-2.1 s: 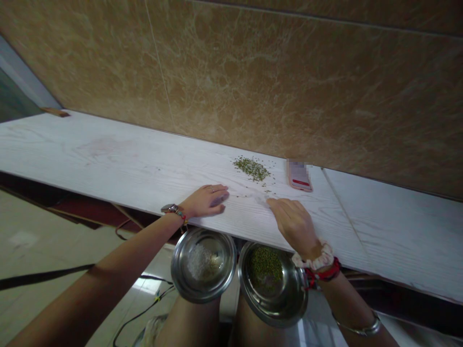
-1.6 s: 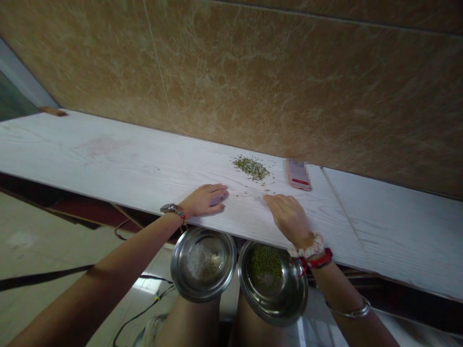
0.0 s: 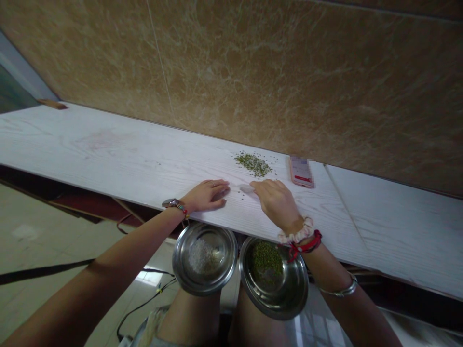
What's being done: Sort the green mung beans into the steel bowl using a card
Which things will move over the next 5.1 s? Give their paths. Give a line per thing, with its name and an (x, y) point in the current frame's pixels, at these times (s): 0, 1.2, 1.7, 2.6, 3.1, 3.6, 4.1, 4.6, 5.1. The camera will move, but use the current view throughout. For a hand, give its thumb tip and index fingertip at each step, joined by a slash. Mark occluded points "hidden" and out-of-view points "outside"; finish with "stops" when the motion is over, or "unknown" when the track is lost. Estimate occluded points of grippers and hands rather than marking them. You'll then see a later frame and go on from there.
translucent plastic card: (247, 188) (249, 201) (251, 214) (282, 237) (280, 204) (274, 177) (272, 175) (269, 181) (270, 182)
left hand: (224, 202)/(228, 192) (223, 198)/(227, 183) (222, 198)/(226, 185) (223, 200)/(230, 195) (223, 200)/(228, 192) (221, 199)/(228, 185) (221, 199)/(227, 187) (221, 198)/(227, 187) (226, 183)/(229, 175)
right hand: (257, 190)/(249, 188) (263, 197)/(251, 196) (269, 207)/(254, 209) (300, 239)/(286, 239) (295, 212)/(281, 205) (286, 180)/(277, 175) (281, 179)/(273, 173) (284, 183)/(271, 179) (284, 182)/(273, 178)

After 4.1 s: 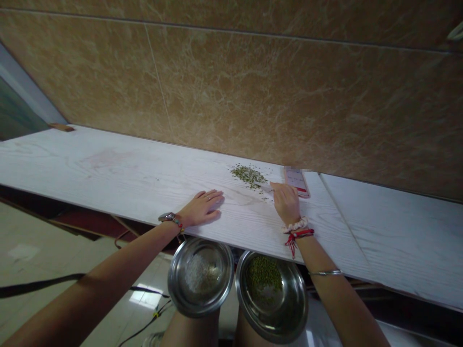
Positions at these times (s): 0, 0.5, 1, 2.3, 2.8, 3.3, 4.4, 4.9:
translucent plastic card: (266, 187) (263, 193) (265, 194) (260, 196) (270, 216) (281, 214) (276, 220) (277, 226)
left hand: (218, 212)/(223, 200) (217, 212)/(223, 200) (222, 196)/(226, 187) (228, 192)/(230, 184) (226, 190)/(229, 184) (225, 203)/(230, 193) stops
right hand: (275, 191)/(267, 185) (278, 195)/(266, 191) (278, 193)/(267, 191) (274, 200)/(264, 201) (289, 226)/(273, 224) (297, 219)/(284, 214) (295, 226)/(276, 219) (301, 235)/(281, 229)

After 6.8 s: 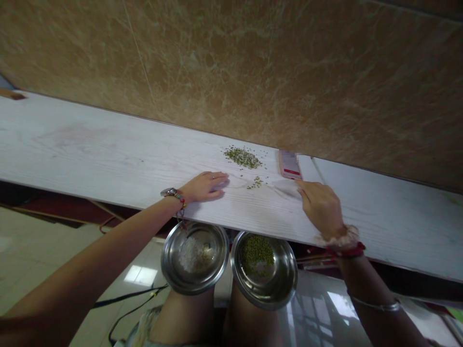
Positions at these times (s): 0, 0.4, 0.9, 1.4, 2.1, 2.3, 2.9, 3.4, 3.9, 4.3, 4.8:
translucent plastic card: (287, 186) (276, 175) (277, 188) (285, 201) (287, 212) (290, 209) (290, 211) (290, 209) (288, 207) (287, 207) (286, 214)
right hand: (300, 190)/(292, 184) (287, 177)/(278, 173) (291, 188)/(281, 186) (303, 203)/(290, 199) (311, 218)/(295, 213) (313, 216)/(299, 210) (314, 217)/(299, 210) (312, 214)/(298, 208) (311, 214)/(298, 208) (311, 214)/(295, 207) (309, 219)/(293, 213)

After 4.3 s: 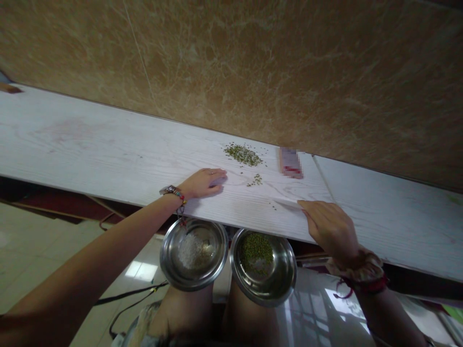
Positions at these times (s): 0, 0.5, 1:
translucent plastic card: (287, 204) (286, 211) (285, 216)
right hand: (311, 212)/(296, 205) (310, 217)/(293, 211) (312, 224)/(293, 217)

